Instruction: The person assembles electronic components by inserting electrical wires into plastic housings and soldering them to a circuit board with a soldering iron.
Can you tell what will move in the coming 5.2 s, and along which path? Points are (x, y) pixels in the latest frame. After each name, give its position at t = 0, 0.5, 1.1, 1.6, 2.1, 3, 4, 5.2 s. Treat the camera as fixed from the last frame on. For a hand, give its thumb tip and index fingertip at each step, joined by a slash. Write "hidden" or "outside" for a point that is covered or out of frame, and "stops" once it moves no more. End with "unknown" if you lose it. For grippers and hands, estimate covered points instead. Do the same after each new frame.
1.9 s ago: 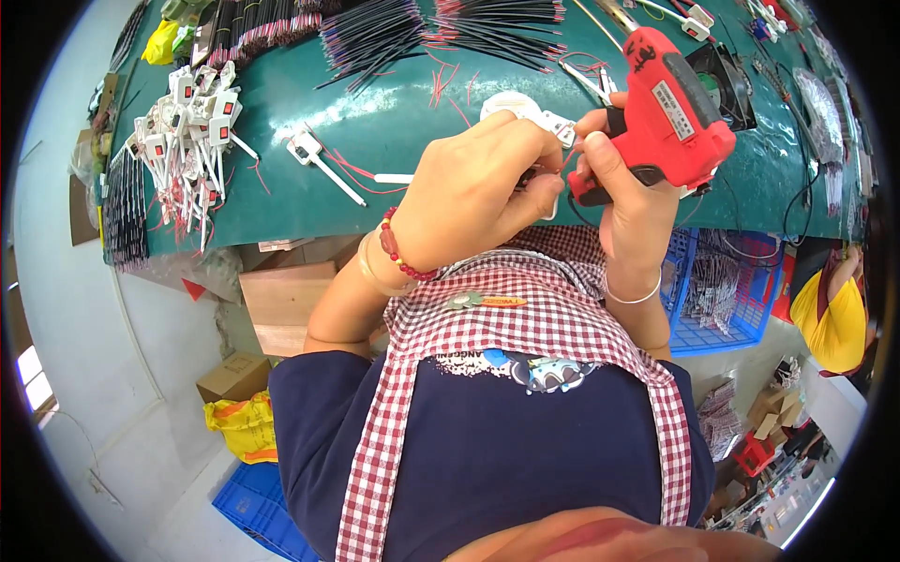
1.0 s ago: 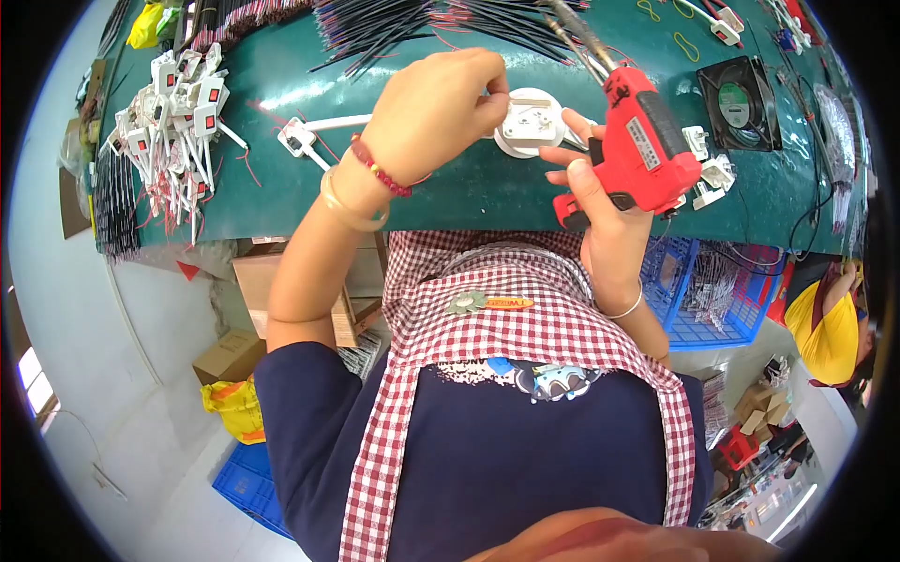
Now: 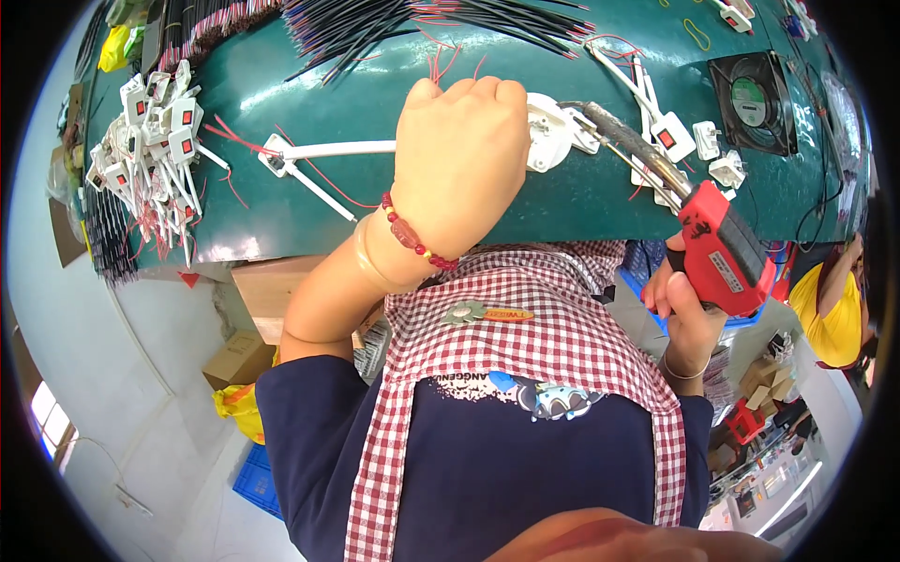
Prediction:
red soldering gun: (719, 250) (708, 249) (698, 250) (700, 247) (698, 247) (694, 256) (699, 275) (650, 154)
left hand: (516, 121)/(500, 125) (498, 114)/(491, 112) (514, 118)/(508, 117) stops
right hand: (674, 271)/(672, 231) (661, 272)/(659, 238) (649, 273)/(650, 239) (653, 277)/(653, 246) (651, 280)/(653, 253) (644, 283)/(643, 272) (641, 295)/(643, 262) (590, 172)/(588, 127)

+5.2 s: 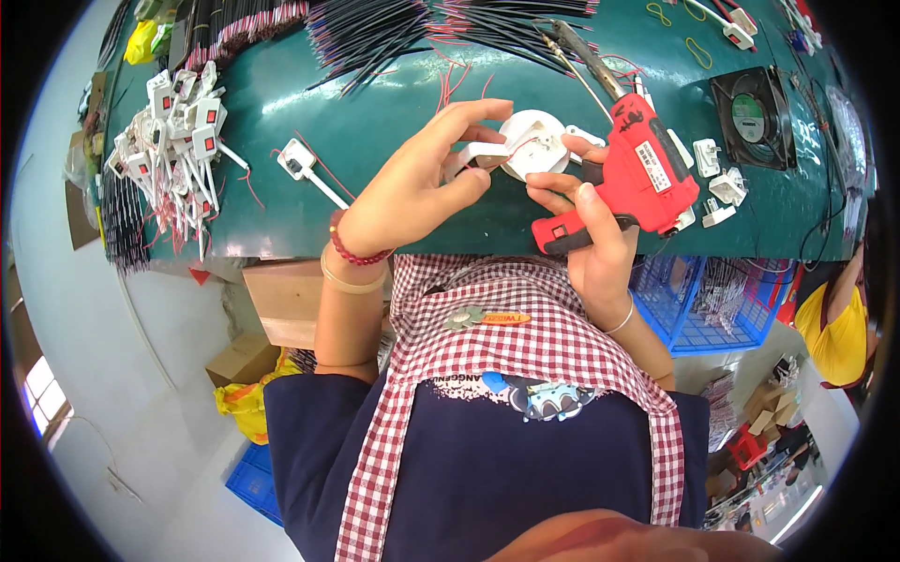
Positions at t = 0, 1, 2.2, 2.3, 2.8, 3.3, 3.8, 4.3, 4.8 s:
red soldering gun: (644, 169) (684, 200) (723, 255) (723, 256) (731, 251) (736, 255) (726, 253) (744, 253) (749, 252)
white switch housing with tube: (478, 152) (497, 154) (506, 169) (507, 169) (509, 169) (510, 169) stops
left hand: (482, 174)/(504, 109) (525, 155)/(516, 145) (524, 162)/(519, 158) (524, 162)/(520, 158) (525, 163)/(523, 157) (525, 163)/(524, 156) (527, 163)/(527, 155) (530, 162)/(529, 157) (532, 166)/(528, 148)
right hand: (585, 185)/(585, 143) (622, 218)/(629, 176) (685, 288)/(682, 257) (686, 285)/(682, 260) (692, 288)/(688, 256) (694, 288)/(688, 254) (691, 285)/(686, 244) (701, 293)/(699, 245) (712, 285)/(703, 246)

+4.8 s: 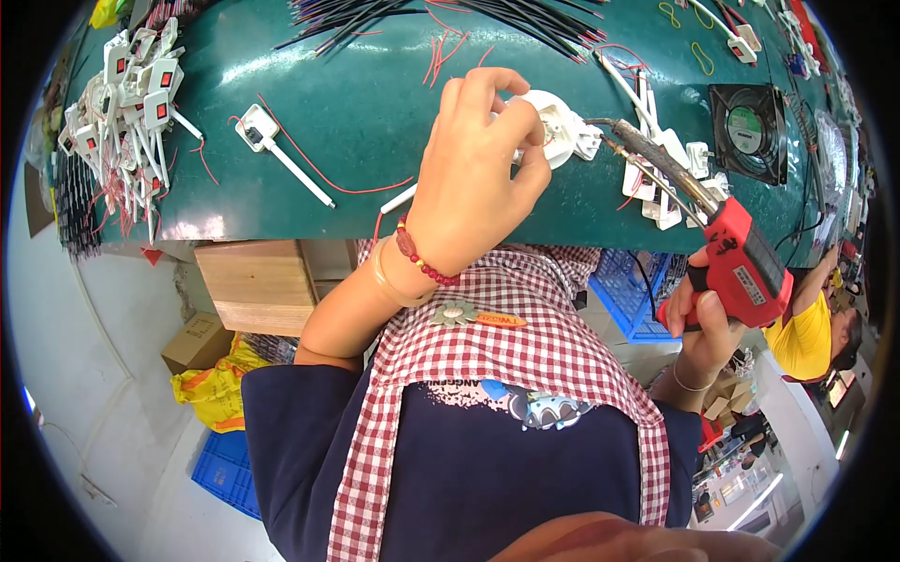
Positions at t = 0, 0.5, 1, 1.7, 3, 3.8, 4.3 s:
red soldering gun: (742, 264) (748, 266) (759, 267) (758, 253) (751, 336) (753, 321) (763, 317)
white switch housing with tube: (515, 152) (529, 142) (604, 125) (201, 101) hidden hidden hidden
white plug plate: hidden hidden hidden hidden hidden (578, 116) (525, 90)
left hand: (531, 151)/(531, 133) (527, 163)/(525, 110) (564, 136)/(587, 105) (228, 98)/(187, 105) (648, 148)/(652, 125) (582, 100)/(578, 85) (524, 63)/(523, 55)
right hand: (706, 292)/(695, 251) (719, 287)/(706, 249) (731, 285)/(718, 245) (735, 268)/(720, 233) (734, 335)/(737, 308) (739, 317)/(741, 294) (747, 311)/(747, 282)

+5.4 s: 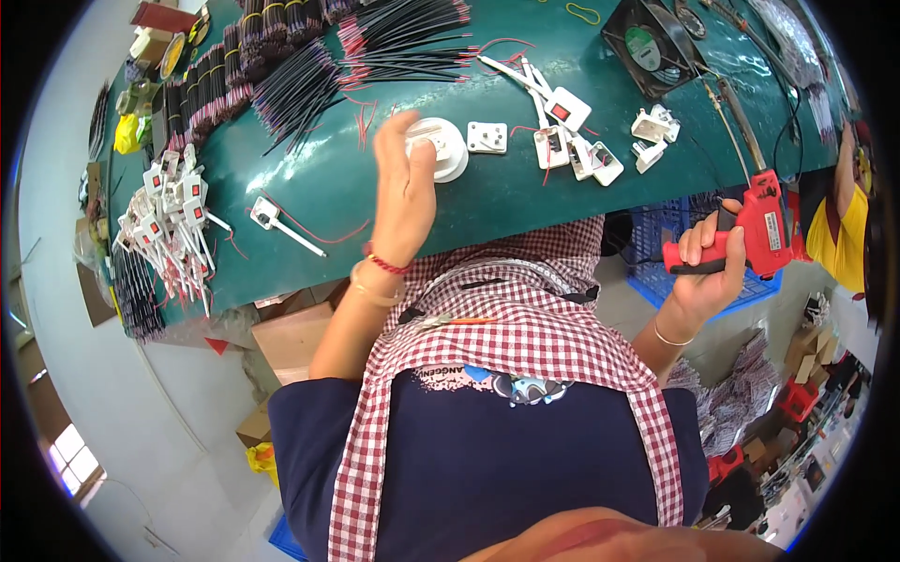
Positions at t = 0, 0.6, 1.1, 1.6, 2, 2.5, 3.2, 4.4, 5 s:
red soldering gun: (765, 225) (780, 251) (734, 226) (408, 239) (391, 256) (414, 276) (504, 264) (489, 263) (539, 264)
white switch housing with tube: (567, 108) (578, 93) (522, 141) (460, 176) (445, 188) (414, 240) (413, 235) (408, 240) (409, 231)
left hand: (420, 137)/(415, 117) (548, 93)/(552, 82) (468, 139)/(482, 129) (430, 183)/(437, 170) (426, 206)/(430, 190) (400, 227)/(404, 224) (407, 230)/(401, 228) (411, 241)/(401, 239) (425, 235)/(416, 230)
right hand: (743, 231)/(730, 198) (737, 252)/(727, 218) (606, 185)/(639, 135) (541, 158)/(566, 114) (534, 174)/(561, 129) (555, 225)/(570, 177) (592, 293)/(585, 242) (592, 285)/(590, 242) (634, 260)/(619, 212)

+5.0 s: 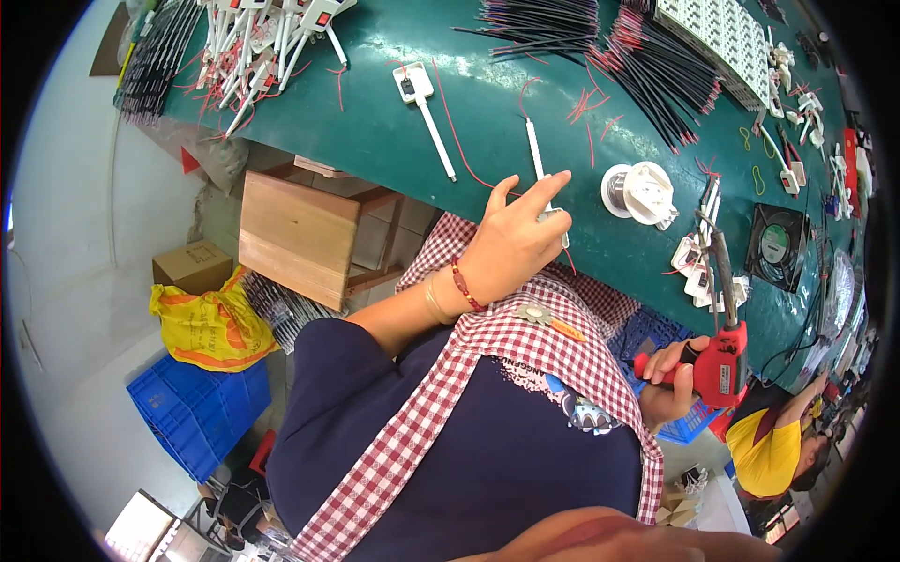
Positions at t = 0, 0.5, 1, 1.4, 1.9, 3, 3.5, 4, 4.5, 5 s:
red soldering gun: (723, 365) (760, 404) (761, 416) (778, 340) (783, 284) (785, 295) stops
white switch housing with tube: (555, 225) (554, 228) (556, 233) (556, 233) (556, 233) (532, 177) (539, 179) stops
thin red wire: hidden hidden hidden hidden hidden hidden (550, 263) (513, 214) (512, 252) (575, 247)
left hand: (554, 234)/(554, 226) (549, 232)/(546, 225) (536, 220)/(539, 225) (521, 229)/(528, 239) (534, 223)/(541, 234) (519, 262)/(516, 271) (546, 261)/(548, 254) (426, 84)/(438, 103) (358, 24)/(367, 5) (438, 94)/(430, 94)
right hand: (687, 370)/(698, 333) (741, 398)/(751, 371) (745, 406)/(754, 383) (778, 344)/(775, 332) (791, 288)/(776, 283) (525, 206)/(543, 167) (536, 245)/(534, 228) (532, 249)/(533, 254) (541, 288)/(533, 292) (578, 250)/(581, 237)

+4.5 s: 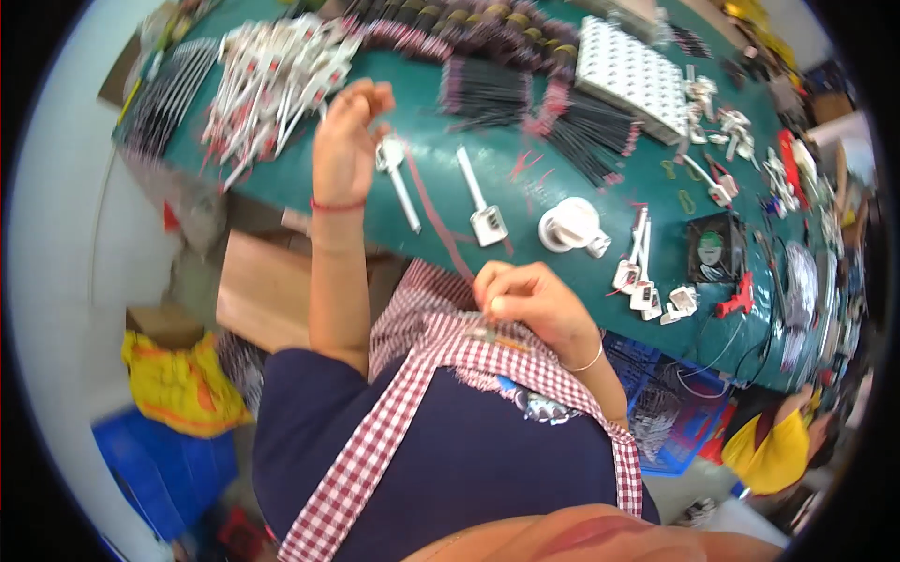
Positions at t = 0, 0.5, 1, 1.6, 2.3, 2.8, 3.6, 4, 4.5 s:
thin red wire: (439, 225) (439, 225) (428, 220) (473, 268) (512, 265) (522, 259) (557, 214) (583, 232) (624, 237)
thin red wire: (470, 275) (519, 262) (547, 239) (516, 203) (521, 222) (519, 244) (553, 214) (571, 230) (565, 218)
left hand: (354, 101)/(360, 87) (408, 165)/(401, 166) (425, 141)/(417, 140) (458, 130)/(468, 129) (439, 114)/(429, 108) (506, 249)/(521, 235) (541, 217)/(532, 221) (578, 201)/(569, 193) (567, 210)/(550, 203)
right hand: (496, 302)/(490, 309) (521, 262)/(522, 255) (544, 247)/(545, 238) (487, 249)/(489, 252) (516, 273)/(516, 278) (535, 267)/(531, 276) (571, 201)/(563, 189) (577, 222)/(559, 223) (571, 231)/(580, 229)

